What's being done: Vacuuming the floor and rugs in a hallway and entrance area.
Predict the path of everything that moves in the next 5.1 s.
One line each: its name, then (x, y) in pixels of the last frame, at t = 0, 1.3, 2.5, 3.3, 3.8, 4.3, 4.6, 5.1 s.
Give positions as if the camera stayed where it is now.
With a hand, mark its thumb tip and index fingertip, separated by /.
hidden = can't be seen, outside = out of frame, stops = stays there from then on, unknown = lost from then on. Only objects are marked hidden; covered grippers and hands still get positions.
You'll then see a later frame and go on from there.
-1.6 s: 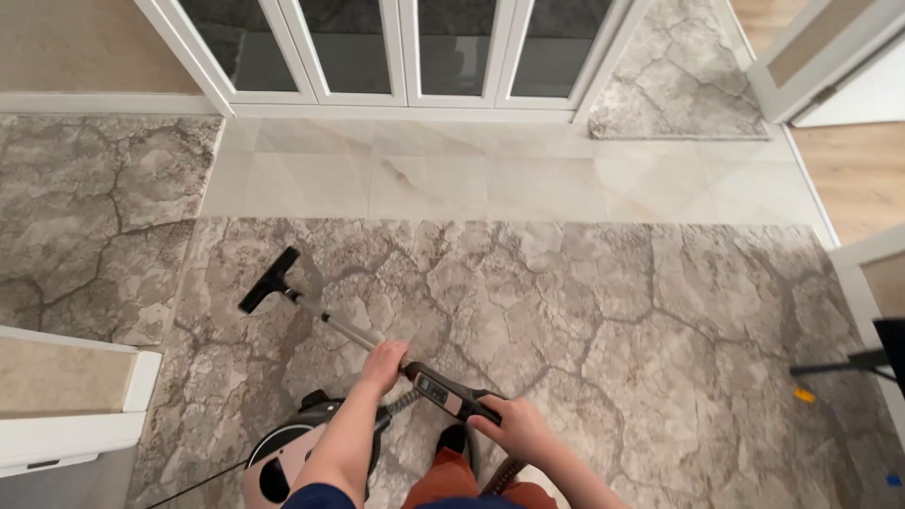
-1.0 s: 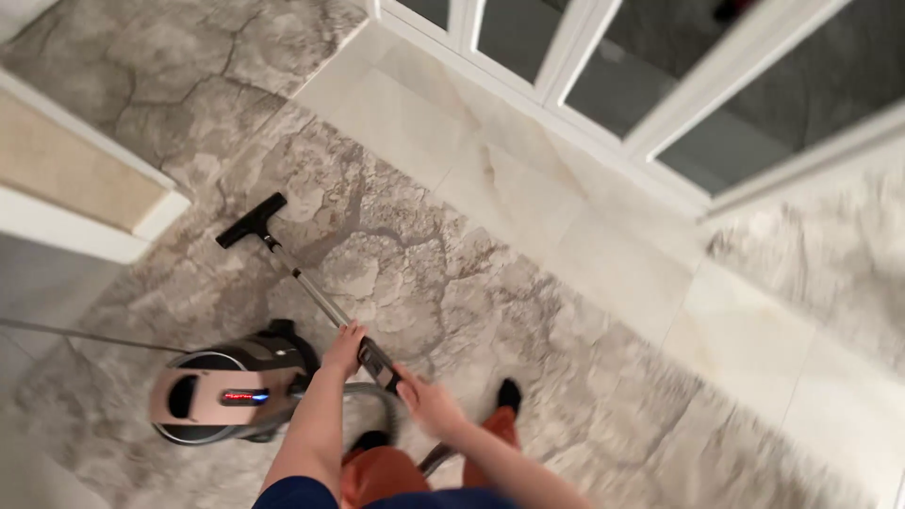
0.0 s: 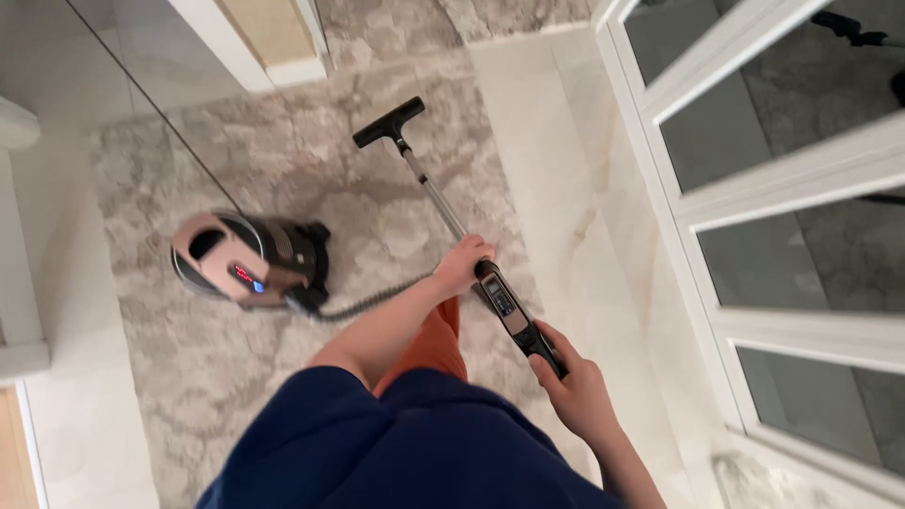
vacuum wand with black floor head and hose: (455, 226) (472, 251) (464, 192) (475, 40) outside outside outside outside
left hand: (484, 269)/(484, 265) (511, 285)/(507, 271) (523, 231)/(508, 205) (501, 75)/(498, 67) (380, 6)/(380, 20) (371, 35)/(375, 42) (383, 11)/(384, 17) outside
right hand: (534, 362)/(540, 325) (676, 360)/(656, 323) (631, 226)/(616, 208) (607, 85)/(608, 64) (388, 12)/(380, 11) (363, 30)/(374, 34) outside outside

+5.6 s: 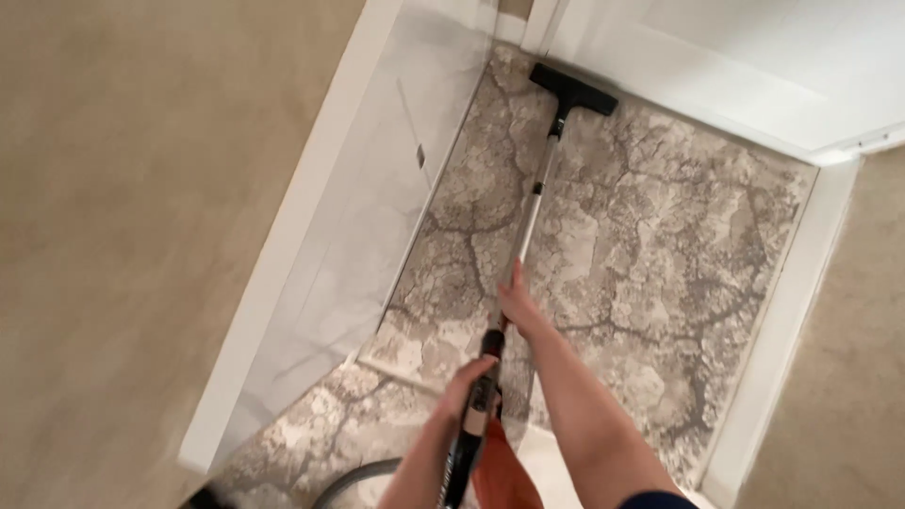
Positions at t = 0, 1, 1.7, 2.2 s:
vacuum wand with black floor head and hose: (518, 254) outside (522, 292) (428, 419)
left hand: (489, 360)/(493, 370) outside (498, 355)/(503, 370) outside
right hand: (498, 283)/(520, 258) outside (502, 310)/(517, 287) (394, 446)/(407, 412)

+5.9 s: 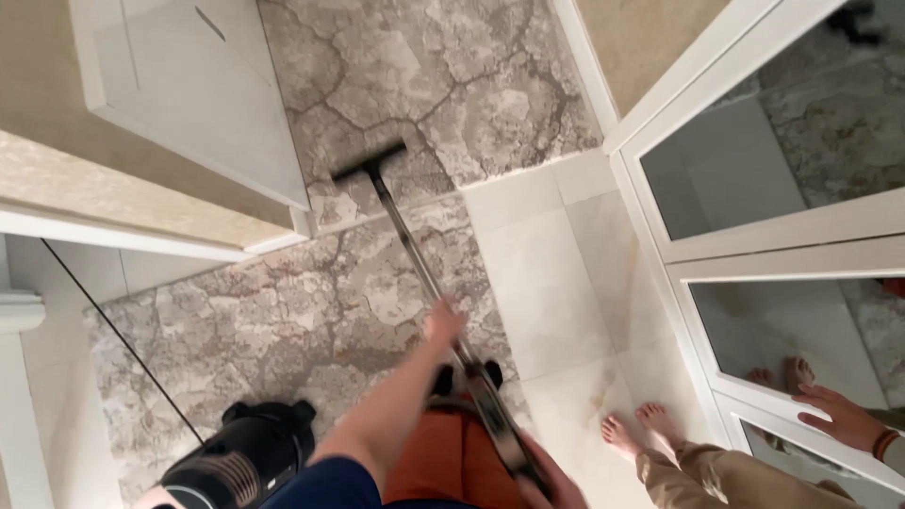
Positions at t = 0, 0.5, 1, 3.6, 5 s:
vacuum wand with black floor head and hose: (433, 291) (436, 316) (541, 285) (395, 10) (440, 260)
left hand: (464, 305)/(454, 297) (465, 345)/(453, 326) (553, 303)/(548, 284) (436, 75)/(413, 71) (483, 284)/(455, 280)

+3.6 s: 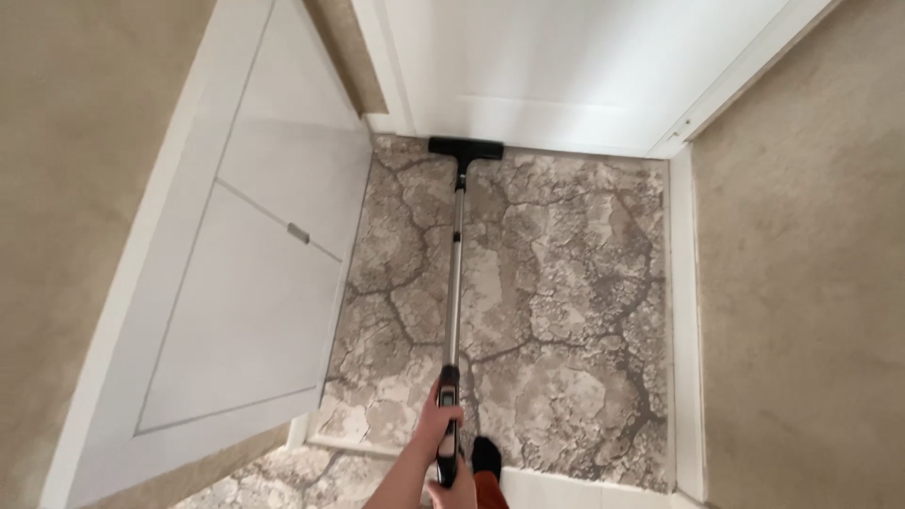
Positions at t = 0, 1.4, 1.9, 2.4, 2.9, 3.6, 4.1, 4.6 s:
vacuum wand with black floor head and hose: (454, 304) outside outside outside outside outside outside outside
left hand: (460, 415)/(444, 377) outside outside outside outside outside outside outside
right hand: (427, 477)/(434, 452) outside outside outside outside outside outside outside

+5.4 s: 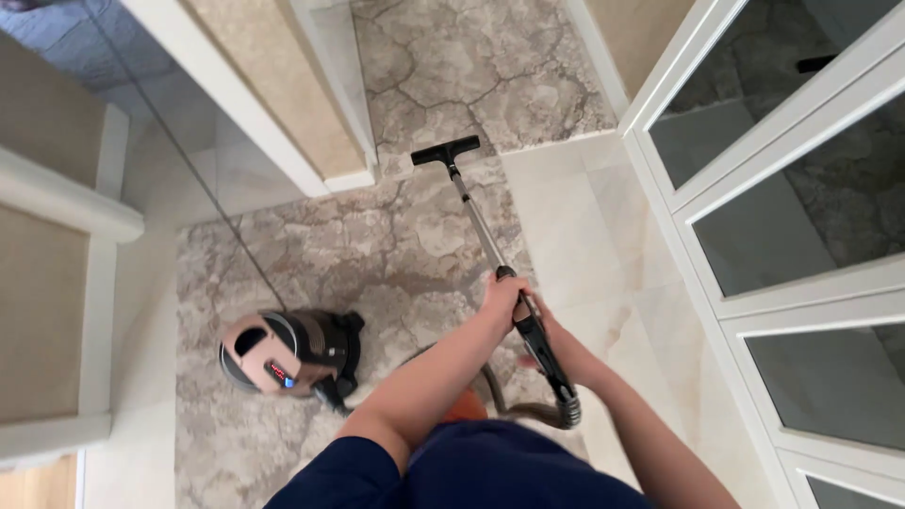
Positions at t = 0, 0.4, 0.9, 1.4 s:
vacuum wand with black floor head and hose: (493, 254) (447, 226) (457, 264) (487, 388)
left hand: (527, 288)/(509, 271) (469, 256)/(458, 251) (479, 298)/(476, 277) (511, 438)/(511, 414)
right hand: (519, 351)/(534, 291) (450, 278)/(462, 249) (462, 329)/(475, 293) (495, 500)/(513, 448)

